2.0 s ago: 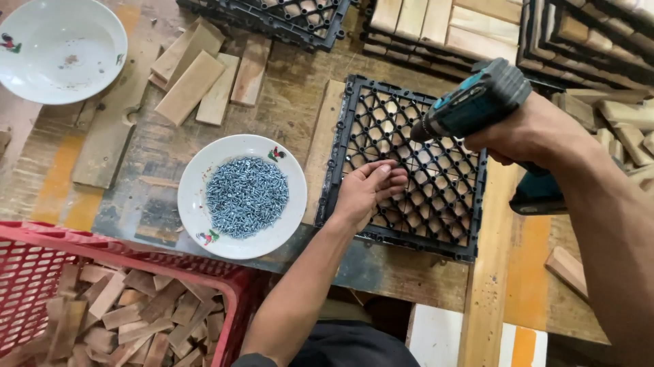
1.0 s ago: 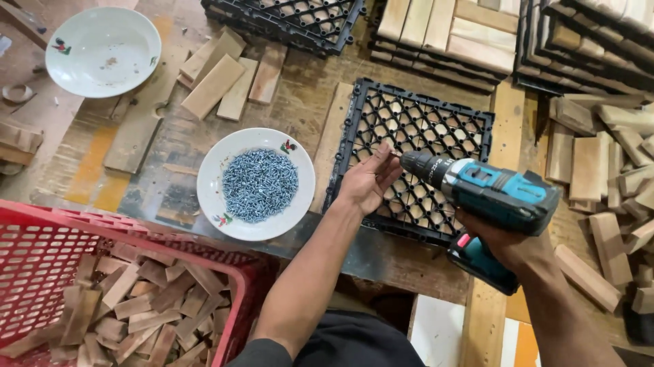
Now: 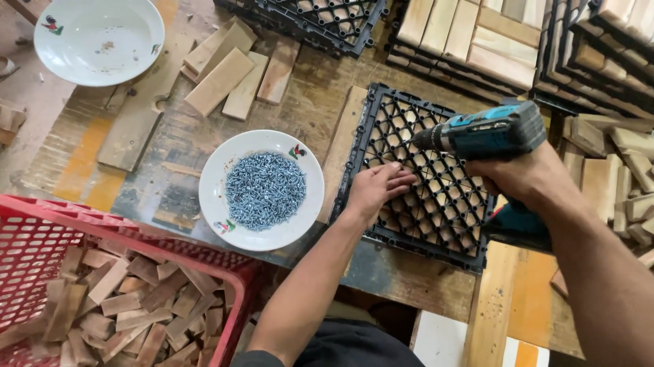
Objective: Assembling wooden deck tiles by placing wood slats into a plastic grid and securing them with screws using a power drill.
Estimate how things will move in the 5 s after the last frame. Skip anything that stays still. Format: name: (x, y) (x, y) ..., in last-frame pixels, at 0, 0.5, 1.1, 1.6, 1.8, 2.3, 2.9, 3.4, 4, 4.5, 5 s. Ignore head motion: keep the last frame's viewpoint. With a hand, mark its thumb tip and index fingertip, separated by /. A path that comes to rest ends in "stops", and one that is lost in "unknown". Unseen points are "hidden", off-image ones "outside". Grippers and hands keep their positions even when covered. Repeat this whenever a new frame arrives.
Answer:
teal cordless drill: (490, 138) (476, 109) (483, 161) (550, 228) (559, 227) (571, 225) stops
wooden deck tile with black grid backing: (424, 175) (425, 175) (419, 174) (419, 174) (425, 175) (423, 172) (507, 57) (487, 63) (432, 152) (444, 159) (436, 162)
left hand: (398, 163)/(408, 169) (394, 166)/(403, 167) (279, 174)/(277, 167) (322, 178)/(316, 163) (369, 244)/(385, 180) (341, 232)/(385, 178) (438, 38)/outside (424, 60)/(395, 40) (384, 142)/(369, 144) (350, 162)/(356, 148) (365, 189)/(357, 167)
right hand: (470, 171)/(476, 164) (465, 148)/(465, 135) (440, 186)/(461, 183) (553, 260)/(569, 199) (555, 257)/(581, 208) (463, 269)/(455, 208) (630, 84)/outside (528, 112)/(541, 100) (494, 193)/(494, 188) (544, 224)/(535, 228) (496, 223)/(496, 202)

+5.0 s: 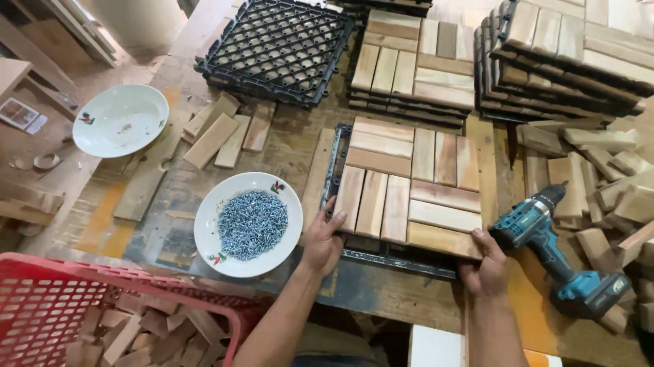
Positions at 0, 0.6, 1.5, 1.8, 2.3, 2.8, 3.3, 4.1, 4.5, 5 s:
wooden deck tile with black grid backing: (411, 186) (409, 184) (423, 176) (421, 179) (420, 177) (418, 180) (419, 176) (414, 186) (415, 186) (419, 163)
left hand: (344, 216)/(337, 199) (370, 211)/(328, 199) (357, 229)/(334, 207) (357, 230)/(334, 208) (354, 225)/(336, 206) (354, 225)/(331, 206) (370, 228)/(325, 202) (356, 215)/(337, 216) (346, 212)/(338, 208) (336, 203)/(338, 186)
right hand: (476, 234)/(474, 215) (459, 227)/(461, 211) (463, 250)/(474, 222) (463, 250)/(482, 217) (466, 250)/(471, 221) (466, 250)/(475, 219) (466, 245)/(472, 215) (472, 239)/(473, 211) (481, 246)/(477, 211) (475, 240)/(481, 197)

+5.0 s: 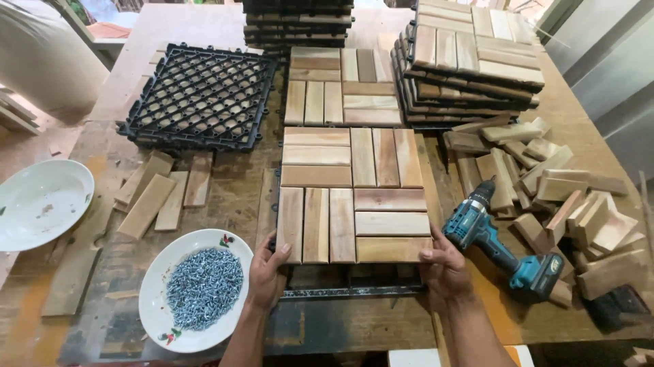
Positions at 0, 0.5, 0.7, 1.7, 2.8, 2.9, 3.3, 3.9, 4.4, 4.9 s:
wooden deck tile with black grid backing: (354, 194) (344, 130) (342, 131) (341, 83) stops
tan wood slat with reddish grain: (146, 206) (146, 206) (146, 206) (146, 206) (146, 206) (146, 206) (151, 195) (223, 203) (275, 215) (310, 225)
plain tan wood slat: (152, 173) (152, 173) (152, 173) (152, 173) (152, 173) (152, 173) (152, 173) (209, 178) (207, 193) (207, 193)
left hand: (285, 247)/(286, 228) (295, 175)/(281, 163) (286, 179)/(271, 174) (308, 153)/(289, 131) (237, 201)/(233, 194) (201, 198)/(189, 191) (183, 205)/(118, 191) (217, 218)/(210, 198) (273, 220)/(274, 209) (299, 237)/(286, 208)
right hand: (424, 254)/(421, 210) (395, 178)/(403, 164) (395, 185)/(404, 178) (364, 169)/(376, 141) (345, 235)/(341, 213) (341, 238)/(335, 215) (339, 233)/(334, 212) (257, 237)/(253, 211) (278, 228)/(273, 214) (344, 240)/(319, 227)

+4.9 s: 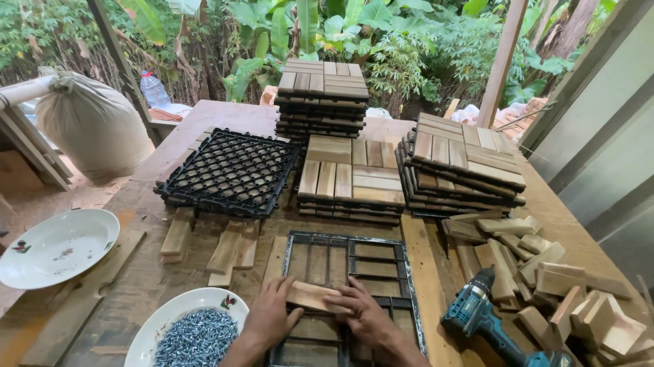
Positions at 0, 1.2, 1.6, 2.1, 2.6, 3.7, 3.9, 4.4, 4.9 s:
plain tan wood slat: (226, 251) (228, 253) (247, 252) (303, 332) (304, 326) (313, 329) stops
reddish streaked wood slat: (247, 245) (247, 245) (247, 245) (247, 245) (247, 245) (247, 249) (257, 266) (329, 328) (365, 332)
left hand: (303, 309)/(293, 276) (242, 271)/(225, 254) (249, 264)/(250, 271) (293, 328)/(289, 307) (311, 360)/(304, 323) (262, 266)/(242, 260) (280, 264)/(260, 271) (312, 342)/(324, 310) (337, 324)/(341, 297)
right hand: (348, 316)/(324, 299) (338, 319)/(335, 298) (337, 309)/(340, 279) (328, 347)/(322, 323) (321, 346)/(315, 325) (330, 326)/(329, 299) (333, 325)/(332, 296) (356, 333)/(357, 305) (359, 361)/(370, 329)

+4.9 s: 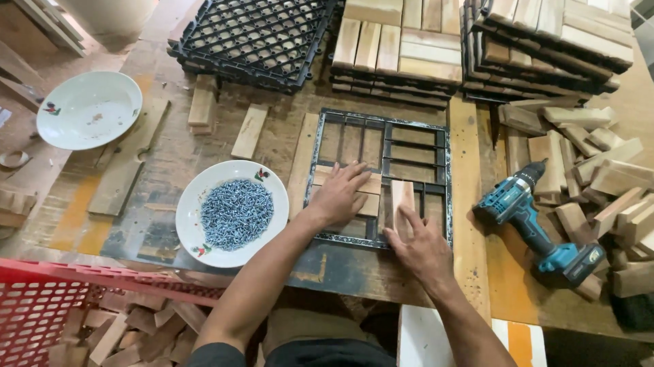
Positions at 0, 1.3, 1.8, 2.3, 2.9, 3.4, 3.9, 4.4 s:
reddish streaked wood slat: (403, 208) (391, 214) (392, 209) stops
pale cream wood slat: (249, 131) (249, 131) (249, 131) (249, 131) (252, 124) (381, 142) (412, 164) (406, 165)
light brown wood slat: (202, 102) (202, 102) (202, 102) (202, 102) (199, 99) (301, 134) (359, 143) (351, 141)
pinkish wood slat: (200, 127) (200, 127) (200, 127) (200, 127) (206, 106) (309, 139) (373, 149) (368, 145)
left hand: (367, 201)/(373, 177) (396, 243)/(356, 185) (396, 252)/(359, 188) (252, 132)/(239, 124) (216, 121)/(211, 118) (284, 148)/(281, 136) (355, 165)/(347, 150) (349, 161)/(340, 149)
right hand: (386, 232)/(400, 208) (376, 167)/(402, 144) (382, 156)/(407, 131) (292, 155)/(293, 133) (257, 148)/(263, 142) (391, 164)/(389, 148) (430, 181)/(420, 180) (397, 178)/(397, 165)

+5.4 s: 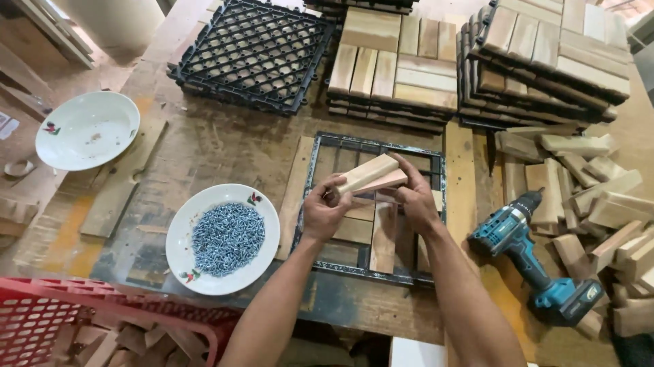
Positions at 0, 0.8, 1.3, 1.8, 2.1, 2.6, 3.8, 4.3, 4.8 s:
light brown wood slat: (366, 173) (391, 202) (382, 196) (367, 187) (368, 187) (419, 230) (443, 251) stops
pinkish wood slat: (382, 181) (411, 238) (407, 239) (405, 237) (402, 239) (417, 239) stops
beige wood slats: hidden (552, 190) (552, 190) (552, 190) (552, 190) (552, 190) (552, 190) (552, 191) (481, 176)
left hand: (349, 196)/(342, 180) (379, 226)/(366, 218) (375, 214)/(361, 215) (362, 205)/(351, 209) (374, 209)/(357, 196) (382, 232)/(380, 203) (429, 248)/(405, 206) (489, 223)/(456, 182) (491, 180)/(471, 171)
right hand: (397, 199)/(398, 151) (411, 223)/(418, 216) (410, 223)/(417, 214) (401, 200)/(431, 173) (374, 211)/(396, 188) (419, 250)/(428, 232) (454, 199)/(469, 181) (538, 211)/(545, 204) (480, 211)/(490, 192)

